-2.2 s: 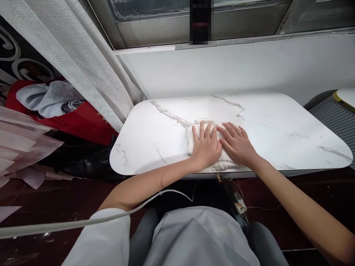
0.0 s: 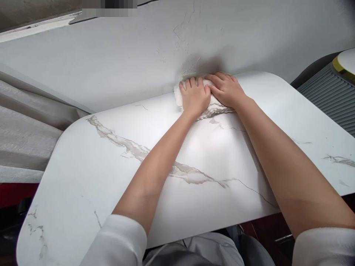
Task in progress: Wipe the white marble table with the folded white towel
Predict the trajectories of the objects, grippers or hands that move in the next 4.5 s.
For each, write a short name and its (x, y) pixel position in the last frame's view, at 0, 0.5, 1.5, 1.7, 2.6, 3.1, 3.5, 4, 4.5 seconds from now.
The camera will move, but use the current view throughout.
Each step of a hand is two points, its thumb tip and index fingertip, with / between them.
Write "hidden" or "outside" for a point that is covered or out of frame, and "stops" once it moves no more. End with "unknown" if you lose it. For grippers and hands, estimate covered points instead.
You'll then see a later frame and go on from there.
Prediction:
folded white towel: (206, 99) (222, 115) (274, 177) (264, 157) (240, 94) (257, 88) (277, 103) (318, 158) (330, 167)
left hand: (205, 85)/(203, 79) (223, 109)/(218, 96) (282, 175)/(276, 143) (264, 148)/(261, 123) (240, 79)/(239, 80) (264, 71)/(257, 72) (279, 99)/(278, 91) (334, 156)/(319, 130) (354, 171)/(337, 141)
right hand: (209, 82)/(202, 80) (228, 107)/(221, 96) (279, 159)/(264, 139) (269, 139)/(255, 124) (240, 80)/(235, 75) (261, 74)/(257, 68) unknown

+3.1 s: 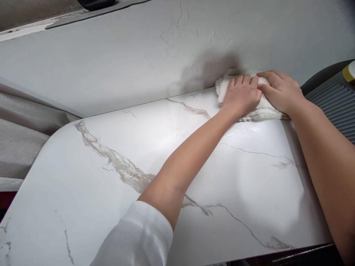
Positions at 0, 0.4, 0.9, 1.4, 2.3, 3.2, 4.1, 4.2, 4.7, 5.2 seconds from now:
folded white towel: (255, 98) (275, 118) (320, 188) (335, 200) (270, 109) (248, 101) (247, 202) (237, 204) (212, 150) (209, 115)
left hand: (262, 82)/(255, 81) (278, 113)/(278, 103) (340, 189)/(323, 155) outside/(345, 170) (270, 103)/(271, 95) (246, 96)/(245, 85) (249, 203)/(242, 170) (238, 207)/(233, 173) (211, 145)/(213, 130) (205, 107)/(206, 96)

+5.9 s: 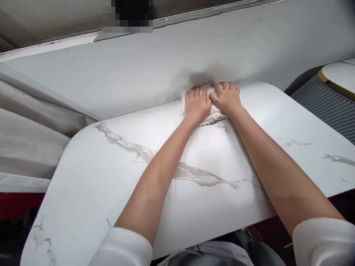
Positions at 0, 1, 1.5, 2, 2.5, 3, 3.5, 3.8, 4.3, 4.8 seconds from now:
folded white towel: (210, 105) (218, 160) (210, 210) (184, 166) (176, 126) (165, 117) (155, 119) (153, 127) (160, 180) (129, 230)
left hand: (206, 97)/(206, 89) (219, 154)/(214, 136) (207, 207)/(202, 177) (178, 162)/(179, 144) (172, 122)/(175, 111) (160, 110)/(162, 101) (148, 113)/(151, 104) (146, 123)/(148, 113) (152, 178)/(154, 157) (119, 229)/(125, 197)
right hand: (211, 94)/(212, 87) (222, 153)/(219, 132) (210, 205)/(204, 175) (183, 160)/(180, 141) (176, 119)/(176, 109) (164, 108)/(164, 99) (153, 111)/(153, 103) (151, 121)/(151, 112) (158, 177)/(158, 155) (124, 230)/(127, 195)

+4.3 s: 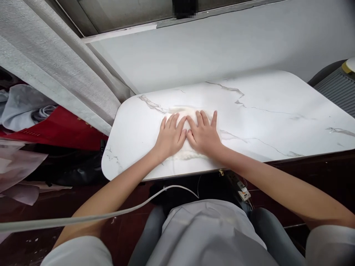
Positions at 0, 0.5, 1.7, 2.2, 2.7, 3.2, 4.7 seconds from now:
folded white towel: (187, 134) (167, 157) (159, 101) (158, 98) (146, 103) (144, 126) (132, 117)
left hand: (184, 129)/(184, 118) (162, 152)/(164, 139) (154, 96)/(157, 91) (152, 91)/(155, 86) (142, 98)/(145, 93) (138, 122)/(141, 113) (126, 112)/(129, 106)
right hand: (187, 129)/(187, 116) (165, 155)/(166, 137) (159, 95)/(158, 92) (156, 89)/(157, 88) (145, 99)/(147, 93) (141, 124)/(143, 114) (128, 112)/(125, 107)

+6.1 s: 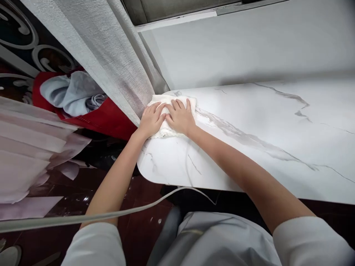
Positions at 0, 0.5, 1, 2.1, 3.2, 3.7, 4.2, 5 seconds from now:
folded white towel: (169, 116) (169, 152) (183, 159) (196, 96) (223, 157) (253, 164) (229, 110) (255, 94)
left hand: (164, 113)/(166, 106) (162, 148)/(164, 134) (177, 155)/(178, 140) (192, 89)/(192, 84) (222, 156)/(217, 137) (252, 163)/(243, 141) (230, 106)/(230, 97) (252, 89)/(250, 80)
right hand: (167, 114)/(166, 106) (164, 153)/(164, 137) (181, 161)/(176, 144) (196, 90)/(191, 86) (227, 160)/(216, 143) (258, 167)/(240, 146) (234, 107)/(228, 97) (260, 82)/(251, 82)

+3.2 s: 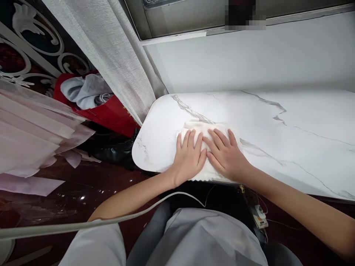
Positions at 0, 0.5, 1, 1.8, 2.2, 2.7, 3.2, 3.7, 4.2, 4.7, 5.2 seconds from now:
folded white towel: (206, 151) (231, 158) (218, 113) (242, 100) (250, 111) (263, 149) (304, 172) (285, 138) (269, 108) (272, 100) (287, 102)
left hand: (205, 150)/(203, 134) (230, 157)/(225, 139) (218, 109)/(219, 102) (239, 95)/(238, 88) (249, 107)/(247, 98) (260, 144)/(257, 128) (302, 170)/(296, 148) (284, 132)/(284, 119) (268, 103)/(269, 94) (272, 93)/(274, 87) (286, 98)/(285, 90)
right hand: (208, 153)/(201, 139) (233, 159)/(222, 143) (221, 110)/(218, 102) (245, 89)/(239, 89) (254, 105)/(250, 99) (266, 141)/(259, 129) (308, 164)/(297, 148) (291, 128)/(280, 118) (275, 100)/(267, 95) (280, 88)/(272, 87) (295, 92)/(286, 90)

